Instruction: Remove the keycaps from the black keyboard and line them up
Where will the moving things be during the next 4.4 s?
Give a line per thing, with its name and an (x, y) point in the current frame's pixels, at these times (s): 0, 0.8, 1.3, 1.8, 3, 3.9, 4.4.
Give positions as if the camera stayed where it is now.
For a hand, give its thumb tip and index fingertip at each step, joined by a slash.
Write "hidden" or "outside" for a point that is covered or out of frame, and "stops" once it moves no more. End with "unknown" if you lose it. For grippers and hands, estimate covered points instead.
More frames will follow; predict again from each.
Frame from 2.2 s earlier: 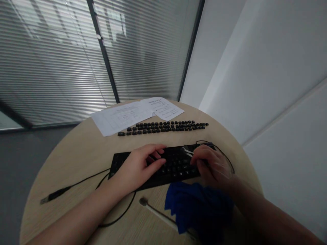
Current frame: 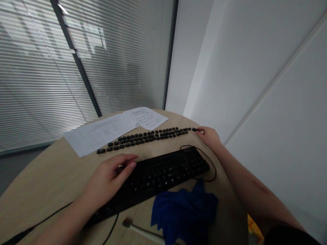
wire keycap puller with black handle: hidden hidden hidden hidden hidden (135, 166) (110, 179)
wide black keycap: (195, 129) (195, 132) (194, 133) (194, 133) (191, 137) stops
left hand: (136, 163)/(138, 161) (126, 159)/(127, 156) (122, 157)/(124, 154) (120, 157)/(122, 154) unknown
right hand: (196, 132)/(195, 131) (191, 133)/(193, 135) (191, 134)/(193, 134) (191, 134)/(194, 135) (197, 130)/(197, 133) (126, 157)/(131, 167) (102, 170)/(107, 179)

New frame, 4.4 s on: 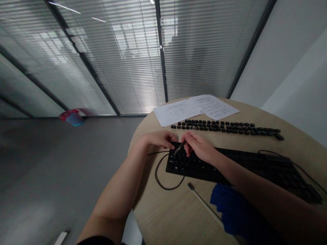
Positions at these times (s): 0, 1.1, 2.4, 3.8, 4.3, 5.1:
wire keycap puller with black handle: (183, 144) (176, 144) (176, 145) (186, 140) (190, 135) (187, 136)
left hand: (174, 151)/(175, 147) (173, 151)/(174, 147) (172, 152)/(175, 148) (173, 153)/(176, 146) (178, 136)/(176, 134) (175, 133)/(174, 131)
right hand: (181, 135)/(181, 143) (173, 146)/(176, 151) (172, 149)/(174, 153) (180, 139)/(181, 142) (184, 135)/(185, 135) (183, 136)/(182, 137)

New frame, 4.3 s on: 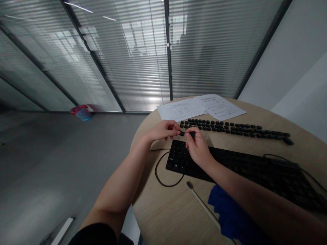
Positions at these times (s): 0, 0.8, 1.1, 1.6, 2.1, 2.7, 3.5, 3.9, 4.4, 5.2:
wire keycap puller with black handle: (192, 134) (189, 135) (193, 133) (193, 133) (194, 133) (194, 133) (187, 142) (187, 143) (186, 144) (185, 148)
small black keycap: (182, 133) (179, 132) (173, 127) stops
left hand: (180, 134)/(178, 132) (177, 131)/(176, 129) (172, 127)/(171, 126) (173, 130)/(174, 129) (173, 131)/(175, 128) (172, 130)/(174, 127) (178, 139)/(178, 138) (176, 150)/(181, 145) stops
right hand: (186, 133)/(187, 134) (185, 135)/(184, 136) (187, 132)/(188, 133) (188, 132)/(188, 133) (189, 131)/(189, 132) (189, 131)/(189, 131) (180, 144)/(182, 147) (180, 146)/(181, 149) (179, 149)/(181, 151) (178, 152)/(181, 154)

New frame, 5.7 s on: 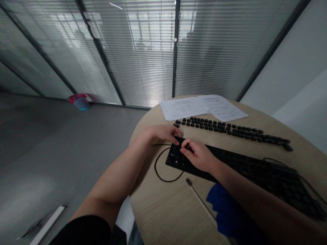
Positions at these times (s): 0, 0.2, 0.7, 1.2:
wire keycap puller with black handle: (188, 146) (188, 146) (196, 137) (198, 137)
left hand: (177, 145)/(180, 141) (177, 146)/(180, 141) (179, 140)/(184, 136) (182, 141)/(184, 140)
right hand: (181, 149)/(182, 151) (182, 148)/(183, 149) (190, 137)/(189, 139) (191, 137)/(188, 138)

